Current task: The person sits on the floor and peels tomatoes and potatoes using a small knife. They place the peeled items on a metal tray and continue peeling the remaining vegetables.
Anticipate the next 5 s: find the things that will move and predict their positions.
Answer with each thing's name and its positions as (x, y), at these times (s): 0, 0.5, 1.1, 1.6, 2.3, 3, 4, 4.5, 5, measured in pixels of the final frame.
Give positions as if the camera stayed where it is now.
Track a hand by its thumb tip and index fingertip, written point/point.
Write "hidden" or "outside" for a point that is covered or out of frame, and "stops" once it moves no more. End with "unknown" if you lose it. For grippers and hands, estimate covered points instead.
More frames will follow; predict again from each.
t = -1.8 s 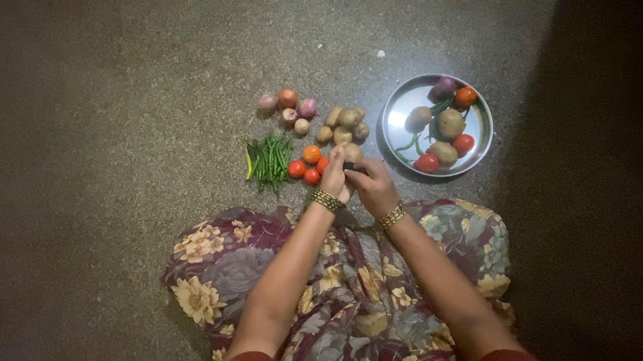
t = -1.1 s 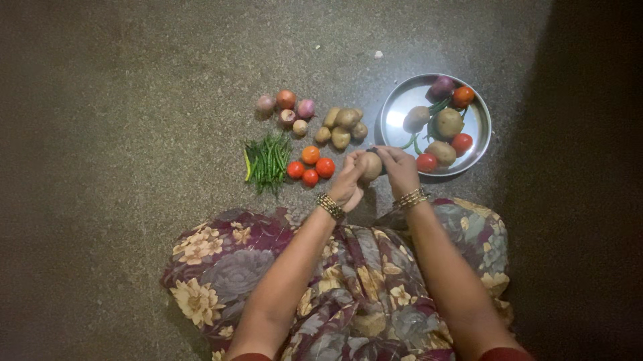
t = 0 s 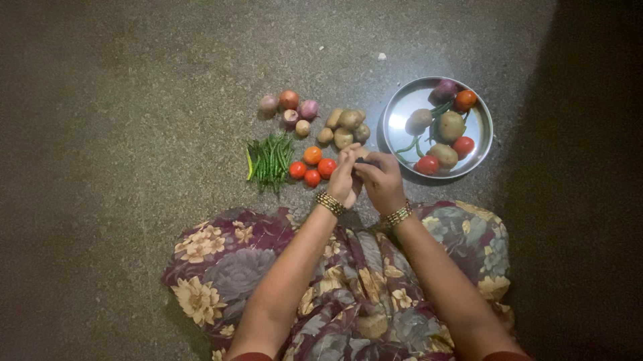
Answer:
light brown potato: (359, 156) (370, 168) (363, 167) (353, 154) (368, 165) (350, 153) (368, 168) (349, 154) (369, 168)
small dark scraper: (360, 161) (372, 154) (365, 153) (352, 164) (371, 150) (354, 164) (370, 151) (349, 165) (372, 151)
left hand: (349, 152)/(358, 144) (373, 168)/(368, 150) (354, 154)/(357, 146) (343, 150)/(349, 142) (361, 157)/(362, 149) (344, 150)/(346, 143) (363, 158)/(366, 151) (337, 149)/(346, 140) (367, 162)/(368, 152)
right hand: (360, 171)/(359, 164) (382, 154)/(377, 153) (372, 160)/(369, 151) (352, 177)/(352, 171) (381, 154)/(379, 149) (355, 173)/(358, 166) (380, 154)/(378, 147) (353, 177)/(351, 170) (382, 154)/(377, 146)

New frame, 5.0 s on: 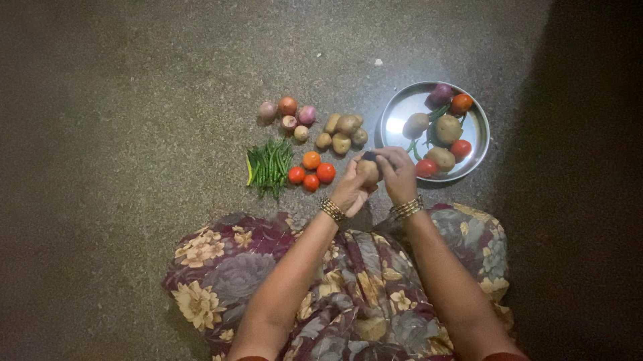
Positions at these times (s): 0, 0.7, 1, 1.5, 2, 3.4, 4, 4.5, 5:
light brown potato: (368, 171) (349, 157) (353, 158) (367, 170) (344, 157) (347, 157) (358, 175) (361, 172) (346, 157)
small dark scraper: (370, 155) (349, 168) (353, 165) (370, 153) (347, 165) (351, 162) (359, 162) (362, 154) (345, 169)
left hand: (365, 166)/(367, 156) (338, 153)/(344, 146) (342, 155)/(349, 147) (366, 166)/(363, 154) (335, 152)/(340, 146) (339, 154)/(344, 146) (349, 159)/(355, 154) (354, 161)/(357, 153) (334, 152)/(342, 143)
right hand: (380, 158)/(376, 150) (355, 179)/(351, 174) (354, 176)/(352, 170) (380, 155)/(376, 151) (354, 175)/(351, 169) (353, 173)/(354, 167) (366, 164)/(365, 157) (371, 160)/(370, 152) (349, 180)/(347, 174)

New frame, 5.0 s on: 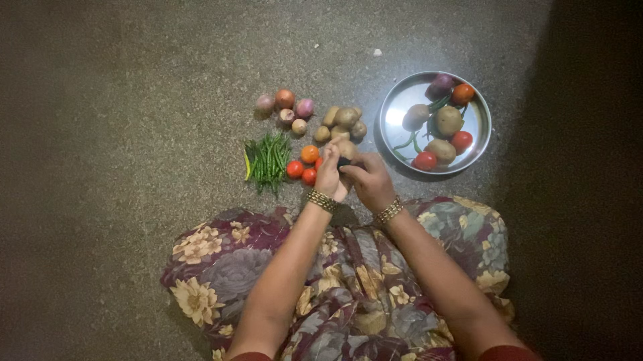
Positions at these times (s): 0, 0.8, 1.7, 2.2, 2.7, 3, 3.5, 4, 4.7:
light brown potato: (345, 150) (365, 166) (351, 154) (363, 164) (345, 150) (343, 151) (358, 165) (354, 165) (364, 166)
small dark scraper: (344, 162) (366, 149) (352, 155) (363, 145) (346, 157) (344, 163) (361, 147) (357, 154) (363, 149)
left hand: (332, 146)/(341, 137) (364, 163)/(361, 149) (339, 149)/(350, 140) (353, 155)/(356, 146) (332, 147)/(342, 140) (330, 146)/(340, 140) (347, 154)/(351, 147) (342, 151)/(346, 144) (354, 154)/(359, 147)
right hand: (348, 174)/(345, 168) (377, 147)/(372, 146) (356, 165)/(354, 159) (375, 148)/(371, 143) (351, 168)/(349, 163) (352, 171)/(350, 166) (370, 152)/(370, 147) (359, 161)/(363, 155) (372, 151)/(372, 147)

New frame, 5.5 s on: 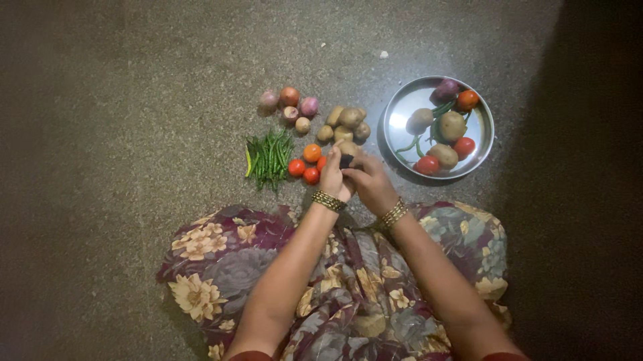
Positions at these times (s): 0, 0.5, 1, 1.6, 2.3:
light brown potato: (348, 150) (356, 165) (363, 166) (353, 165) (352, 156)
small dark scraper: (346, 160) (354, 157) (364, 149) (353, 156) (355, 158)
left hand: (333, 147)/(345, 139) (346, 155)/(357, 148) (355, 158)/(360, 150) (344, 154)/(356, 146) (340, 152)/(353, 146)
right hand: (350, 178)/(345, 172) (363, 165)/(359, 158) (379, 149)/(368, 146) (360, 170)/(357, 166) (363, 171)/(358, 163)

